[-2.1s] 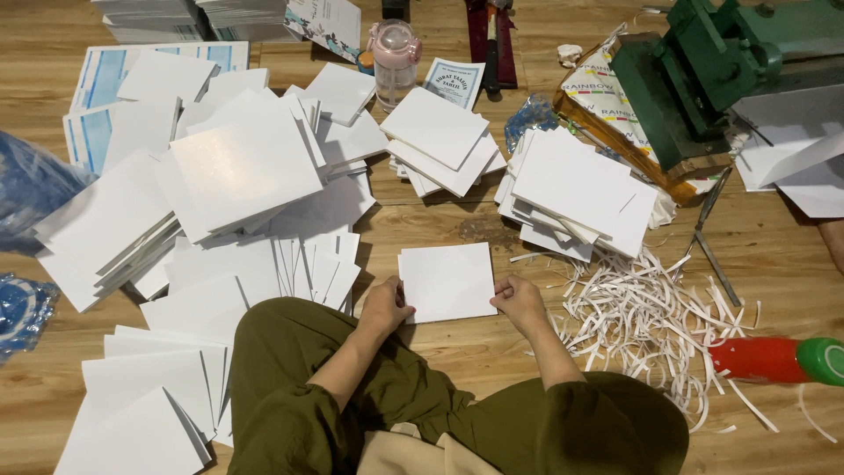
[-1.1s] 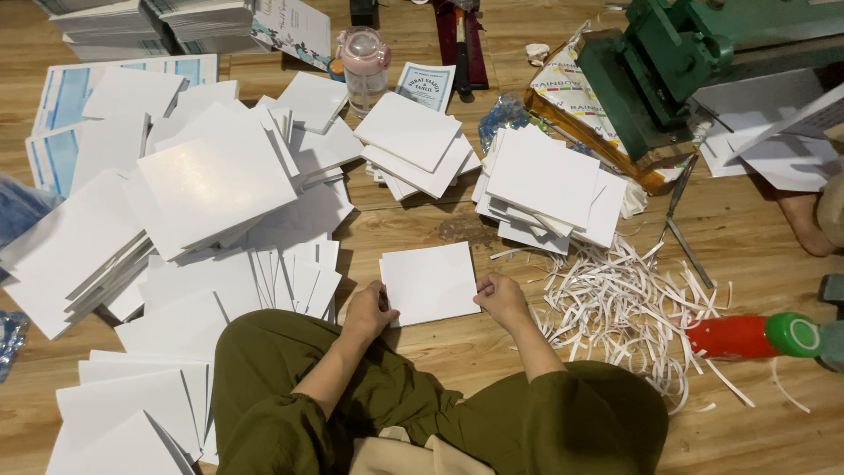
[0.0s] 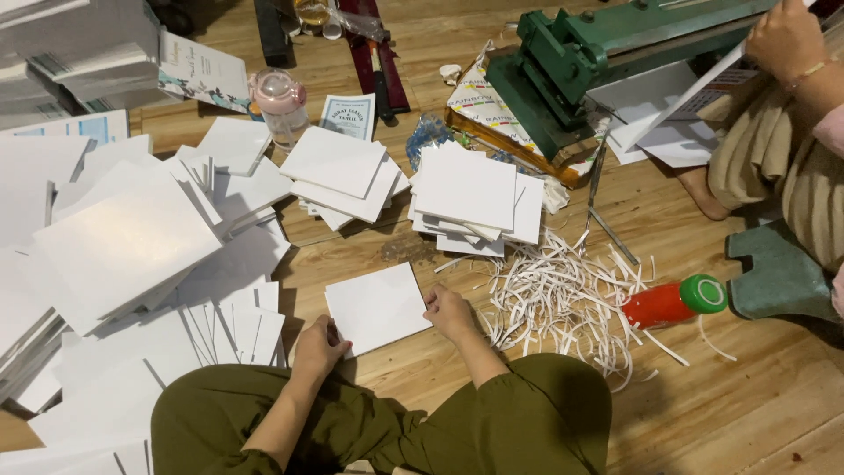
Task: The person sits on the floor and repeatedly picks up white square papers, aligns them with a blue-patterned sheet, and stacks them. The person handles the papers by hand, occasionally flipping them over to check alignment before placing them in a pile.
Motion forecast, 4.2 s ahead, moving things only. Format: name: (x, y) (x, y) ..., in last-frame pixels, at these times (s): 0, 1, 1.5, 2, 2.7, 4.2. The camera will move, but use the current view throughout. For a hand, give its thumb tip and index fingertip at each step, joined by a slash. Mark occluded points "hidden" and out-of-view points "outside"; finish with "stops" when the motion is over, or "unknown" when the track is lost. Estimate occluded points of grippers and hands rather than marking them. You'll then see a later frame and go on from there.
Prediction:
white paper sheet joined to a booklet: (377, 309) (380, 300) (381, 301) (368, 307) (382, 311) (116, 227)
left hand: (346, 347)/(335, 332) (384, 370)/(388, 336) (380, 364)/(373, 348) (356, 370)/(330, 366) (345, 346)/(327, 346) (230, 176)/(180, 144)
right hand: (427, 317)/(427, 305) (418, 350)/(397, 332) (422, 350)/(415, 332) (442, 339)/(443, 329) (419, 332)/(428, 324) (388, 328)/(386, 313)

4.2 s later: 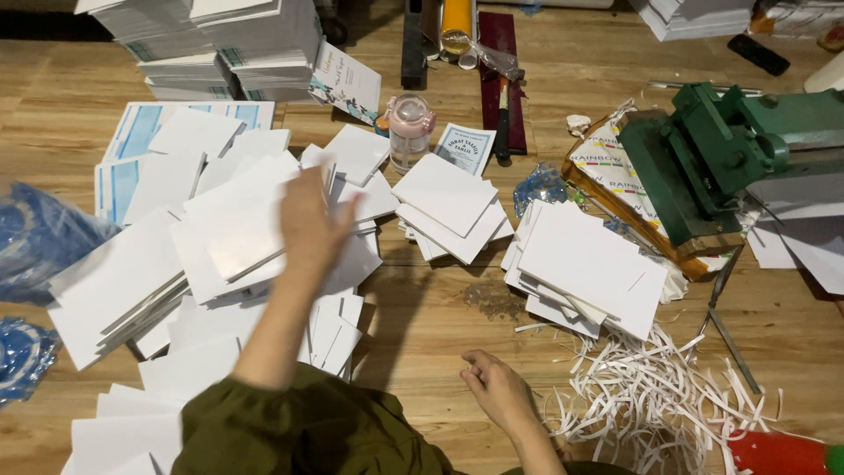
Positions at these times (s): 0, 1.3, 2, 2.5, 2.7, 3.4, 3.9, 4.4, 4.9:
booklet with blue-patterned page and white back: (444, 194) (452, 313) (450, 339) stops
left hand: (359, 197)/(325, 160) (405, 314)/(400, 285) (399, 366)/(398, 358) (407, 368)/(397, 369) (408, 366)/(395, 364) (419, 374)/(432, 355) stops
right hand: (466, 372)/(465, 355) (493, 348)/(485, 336) (456, 385)/(450, 367) (435, 382)/(436, 377) (494, 377)/(496, 370) (502, 381)/(508, 381) (504, 369)/(509, 369) (505, 377)/(509, 378) (506, 372)/(511, 369)

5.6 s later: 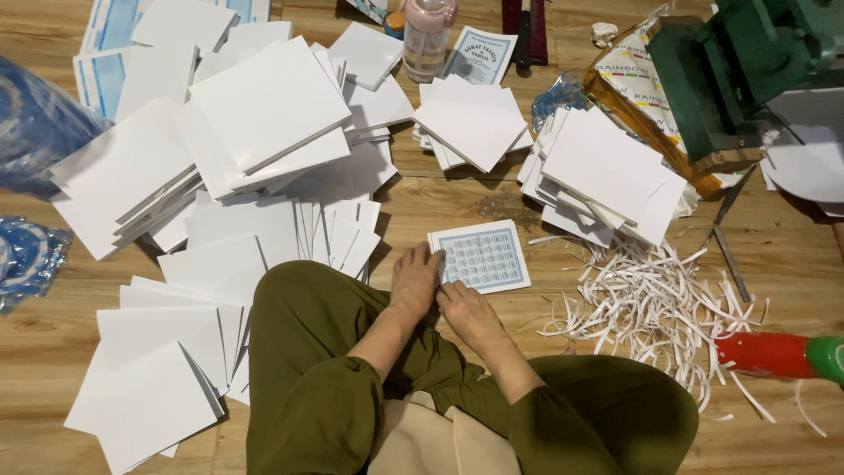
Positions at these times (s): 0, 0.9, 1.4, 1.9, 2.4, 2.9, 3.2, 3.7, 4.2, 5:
thin white tape backing strip: hidden hidden hidden hidden hidden (488, 294) (526, 281) (617, 275) (658, 286) (683, 268)
left hand: (430, 281)/(442, 252) (441, 284)/(444, 251) (442, 283)/(444, 251) (438, 284)/(445, 251) (444, 283)/(444, 251) (445, 283)/(445, 251) (444, 284)/(445, 252) (439, 281)/(443, 250) (429, 276)/(439, 248) (344, 220)/(336, 209)
right hand: (445, 306)/(445, 301) (453, 299)/(453, 293) (453, 293)/(458, 294) (453, 292)/(454, 293) (457, 302)/(459, 298) (460, 306)/(463, 298) (551, 279)/(558, 268) (666, 274)/(675, 276) (694, 283)/(708, 290) (692, 279)/(711, 279)

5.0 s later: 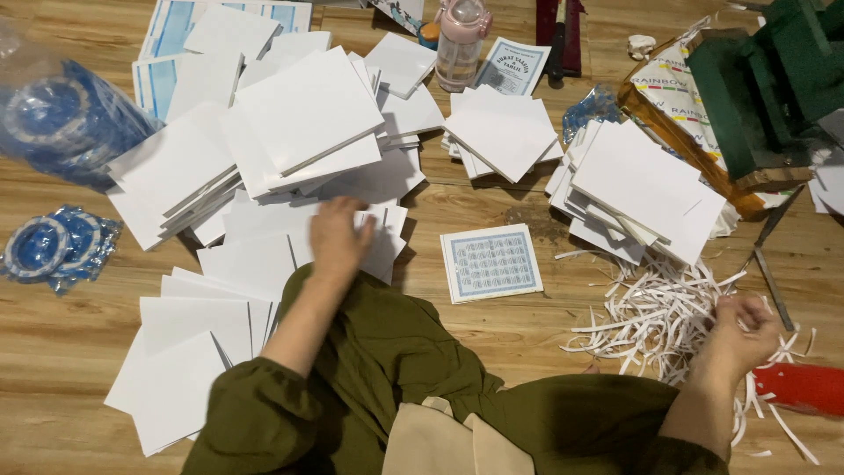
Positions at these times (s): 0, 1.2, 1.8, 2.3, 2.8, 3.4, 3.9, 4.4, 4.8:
booklet with blue-patterned page and white back: (492, 263) hidden (488, 267) (495, 305) (495, 305) hidden hidden hidden hidden
white paper sheet: (248, 269) (480, 249) (450, 226) (492, 254) (501, 263) (498, 271) stops
left hand: (371, 221)/(364, 210) (564, 285)/(589, 243) (428, 251)/(423, 245) (462, 270)/(457, 262) (457, 273)/(456, 263) (456, 281)/(451, 273) stops
right hand: (727, 298)/(749, 300) (533, 295)/(532, 295) (494, 310)/(510, 275) (545, 289)/(546, 280) (544, 295)/(550, 292) (543, 304)/(547, 301) stops

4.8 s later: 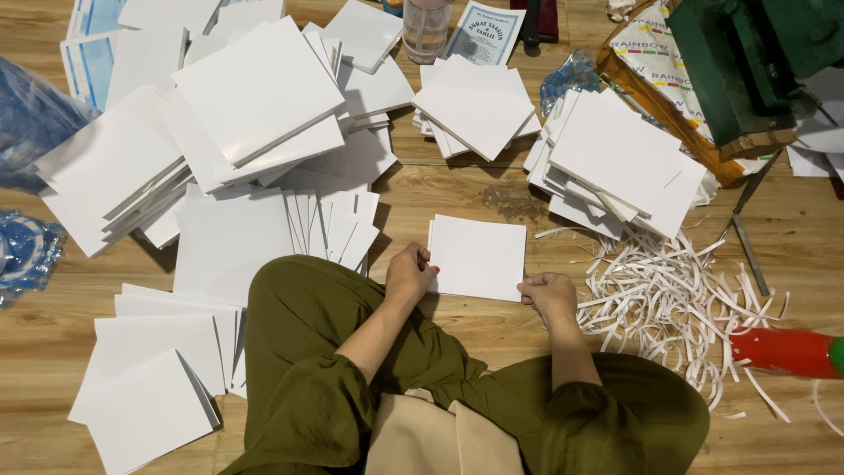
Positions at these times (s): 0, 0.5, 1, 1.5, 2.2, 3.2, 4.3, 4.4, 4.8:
left hand: (434, 271)/(429, 262) (434, 272)/(428, 263) (434, 272)/(429, 263) (435, 273)/(429, 263) (435, 272)/(428, 263) (435, 273)/(428, 264) (473, 288)/(470, 276) stops
right hand: (521, 289)/(526, 284) (521, 289)/(525, 285) (521, 289)/(525, 284) (522, 291)/(526, 285) (521, 291)/(525, 285) (522, 292)/(522, 289) (520, 287)/(525, 286) (513, 287)/(525, 284) (492, 295)/(524, 282)

